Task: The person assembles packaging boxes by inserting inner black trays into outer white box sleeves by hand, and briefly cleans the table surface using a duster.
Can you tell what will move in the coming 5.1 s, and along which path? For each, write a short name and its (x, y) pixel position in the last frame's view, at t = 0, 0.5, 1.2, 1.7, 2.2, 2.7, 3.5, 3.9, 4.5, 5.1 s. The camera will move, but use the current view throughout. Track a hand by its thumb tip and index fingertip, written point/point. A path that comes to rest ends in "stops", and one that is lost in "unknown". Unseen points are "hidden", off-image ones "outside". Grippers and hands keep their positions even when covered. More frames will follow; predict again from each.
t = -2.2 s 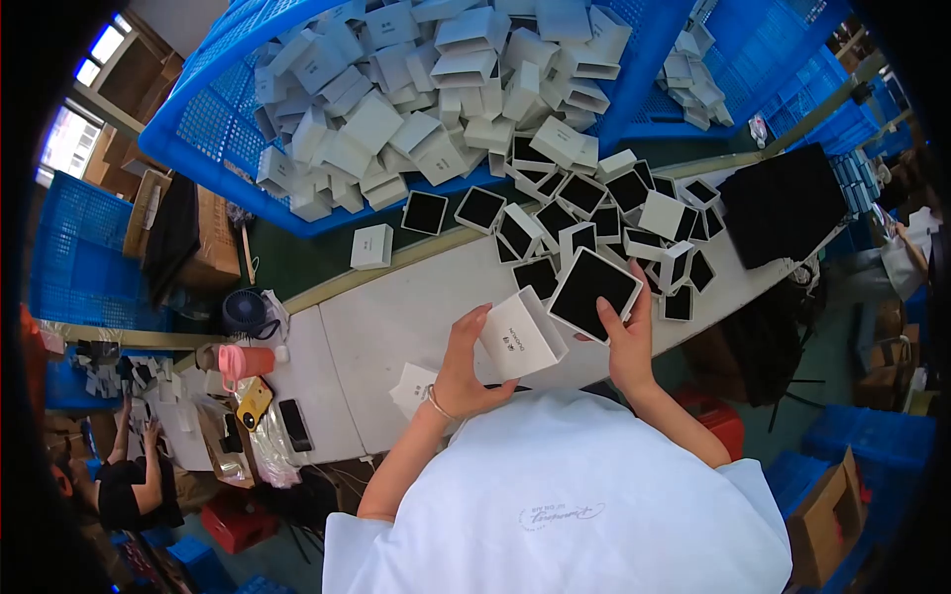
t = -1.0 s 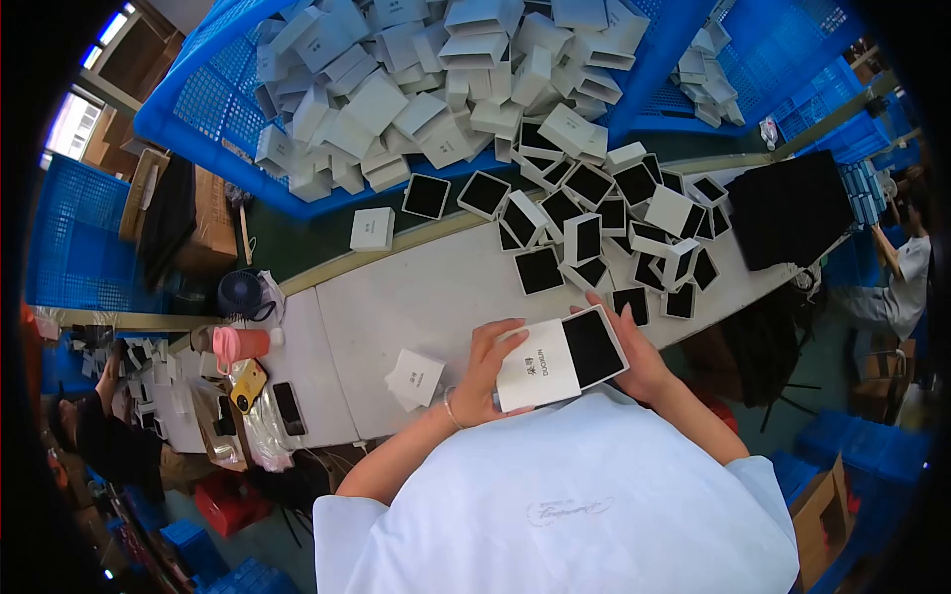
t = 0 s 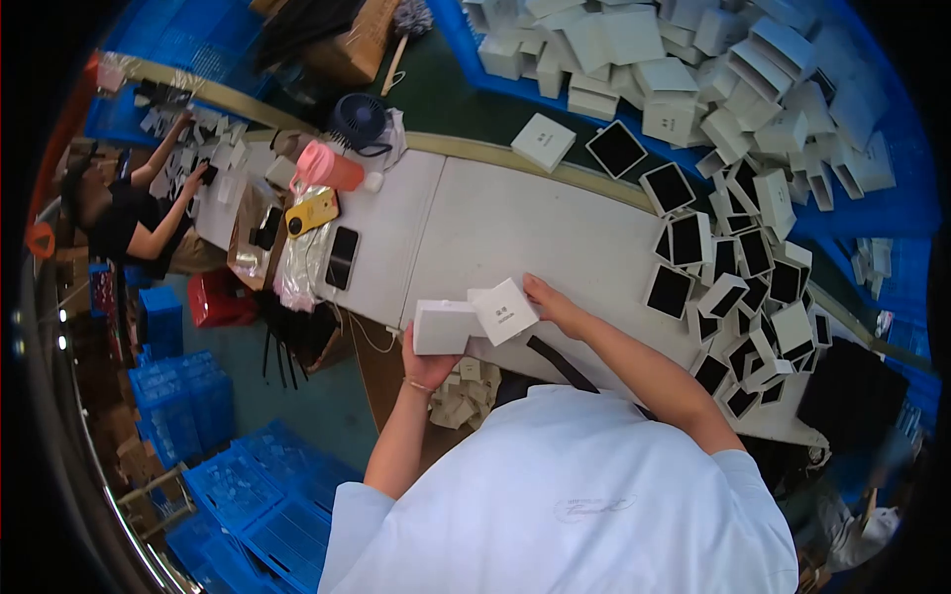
white printed box sleeve: (443, 327) (401, 444) hidden hidden hidden hidden hidden hidden hidden hidden
stacked closed white boxes: (502, 312) (394, 411) hidden hidden hidden hidden hidden hidden hidden hidden
white printed box sleeve: (542, 143) (542, 143) (554, 148) (568, 203) (609, 326) (616, 340) (593, 347) (392, 391) hidden hidden
black-lined inner tray: (669, 291) (669, 291) (665, 290) (647, 318) (666, 302) (676, 314) hidden hidden hidden hidden
black-lined inner tray: (615, 148) (615, 148) (615, 148) (615, 148) (615, 148) (615, 148) (615, 148) (611, 147) (650, 214) (652, 282)
white printed box sleeve: hidden hidden hidden hidden hidden hidden hidden hidden (578, 59) (575, 258)
left hand: (408, 318)/(439, 302) (382, 414)/(394, 411) (530, 149)/(565, 120) (554, 233)/(572, 165) (596, 356)/(613, 285) (599, 369)/(622, 306) (571, 382)/(609, 319) (434, 366)/(429, 315) (586, 83)/(560, 77) (580, 316)/(599, 316)
right hand: (529, 277)/(522, 278) (422, 381)/(429, 375) (670, 303)/(674, 284) (661, 299)/(663, 295) (701, 314)/(728, 285) (704, 341)/(719, 316) (628, 309)/(624, 276) (615, 155)/(635, 140) (655, 223)/(676, 202) (684, 298)/(678, 272)

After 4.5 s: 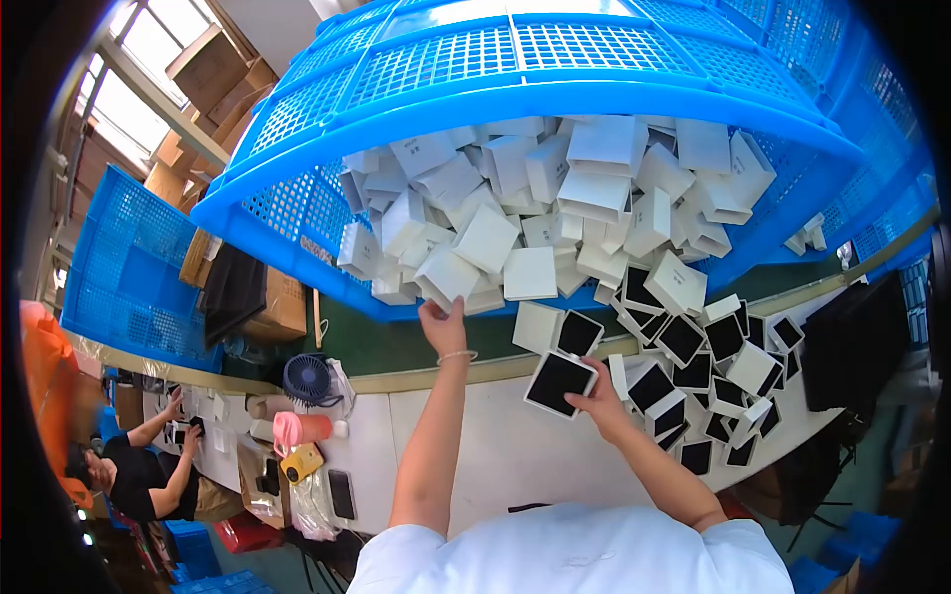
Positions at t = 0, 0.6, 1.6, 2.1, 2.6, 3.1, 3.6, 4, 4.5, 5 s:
black-lined inner tray: (560, 383) (565, 464) (586, 473) (586, 455) hidden hidden hidden hidden hidden hidden
white printed box sleeve: (446, 276) (478, 497) (523, 522) (536, 507) (509, 520) hidden hidden hidden hidden hidden
white printed box sleeve: hidden (468, 368) (468, 368) (468, 368) (468, 368) (468, 368) (473, 355) (470, 412) (510, 496) (539, 574)
white printed box sleeve: (536, 327) (536, 327) (536, 327) (536, 327) (536, 327) (529, 334) (523, 420) (538, 442) stops
black-lined inner tray: (607, 379) (607, 379) (607, 379) (607, 379) (607, 379) (607, 379) (607, 379) (606, 381) (610, 430) (602, 506)
left hand: (460, 297)/(439, 300) (507, 523)/(510, 528) (556, 545)/(569, 543) (572, 525)/(585, 514) (540, 539)/(548, 537) (445, 578)/(429, 556) (467, 384)/(466, 331) (456, 434)/(476, 395) (506, 510)/(503, 477) (515, 564)/(542, 580)
right hand: (565, 394)/(578, 360) (588, 471)/(583, 446) (624, 479)/(619, 455) (618, 456)/(610, 445) (569, 515)/(541, 492) (519, 378)/(520, 339) (529, 444)/(521, 406) (602, 368)/(620, 337) (626, 455)/(618, 427) (629, 527)/(614, 480)

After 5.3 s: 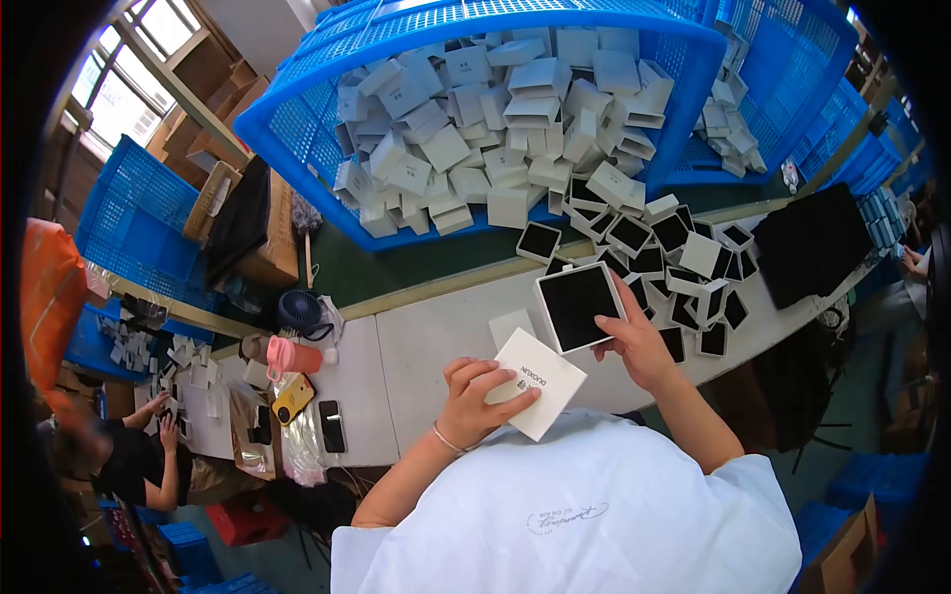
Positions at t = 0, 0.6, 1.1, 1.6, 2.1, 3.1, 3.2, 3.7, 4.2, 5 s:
white printed box sleeve: (533, 383) (533, 393) (524, 398) (538, 412) (545, 405) hidden hidden hidden hidden hidden
white printed box sleeve: (511, 328) (511, 328) (511, 328) (511, 328) (511, 328) (511, 328) (522, 327) (505, 360) (521, 401) (551, 411)
black-lined inner tray: (580, 307) (609, 295) (588, 342) (587, 380) (588, 373) hidden hidden hidden hidden hidden
black-lined inner tray: (629, 297) (629, 297) (629, 297) (629, 297) (629, 297) (622, 311) (619, 316) (581, 309) (552, 354) (595, 378)
left hand: (516, 395)/(539, 399) (515, 397)/(535, 410) (510, 406)/(532, 419) (519, 419)/(540, 430) (530, 415)/(549, 425) (517, 364)/(495, 319) (533, 355)/(508, 304) (481, 347)/(509, 344) (489, 377)/(523, 381) (534, 396)/(562, 396)
right hand: (602, 321)/(603, 272) (628, 311)/(618, 276) (603, 358)/(624, 308) (608, 394)/(609, 334) (600, 389)/(582, 335) (611, 312)/(635, 285) (615, 311)/(636, 294) (591, 288)/(594, 276) (556, 351)/(560, 308) (610, 378)/(599, 326)

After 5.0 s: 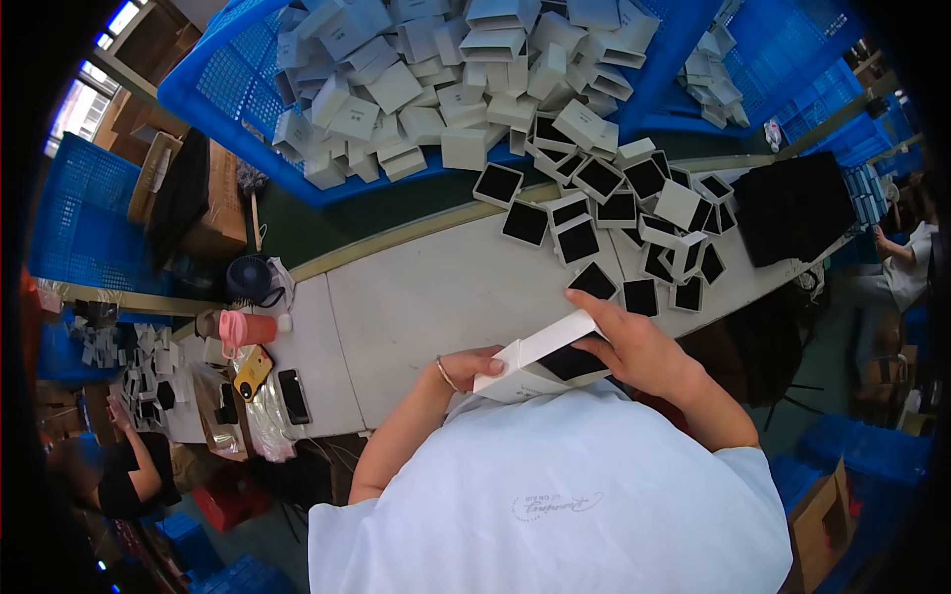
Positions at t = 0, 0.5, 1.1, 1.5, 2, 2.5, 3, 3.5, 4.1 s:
white printed box sleeve: (516, 377) (572, 353) (596, 334) (454, 370) hidden hidden hidden hidden hidden
black-lined inner tray: (565, 350) (629, 314) hidden hidden hidden hidden hidden hidden hidden
white printed box sleeve: (581, 125) (581, 125) (581, 125) (581, 125) (573, 125) (511, 296) (519, 329) (541, 301) (542, 317)
black-lined inner tray: (591, 282) (591, 282) (591, 282) (591, 282) (591, 282) (597, 276) (587, 300) (598, 250) (597, 305)
left hand: (496, 364)/(528, 358) (563, 342)/(581, 335) (593, 326)/(606, 321) (423, 366)/(452, 355) (400, 417)/(395, 417) (503, 291)/(495, 291) (487, 329)/(499, 312) (513, 296)/(494, 281) (521, 297)/(507, 278)
right hand: (582, 350)/(570, 291) (647, 343)/(629, 259) (650, 358)/(605, 277) (577, 229)/(576, 196) (571, 157)/(588, 104) (588, 292)/(602, 248) (602, 296)/(596, 276) (599, 277)/(621, 230) (610, 330)/(614, 269)

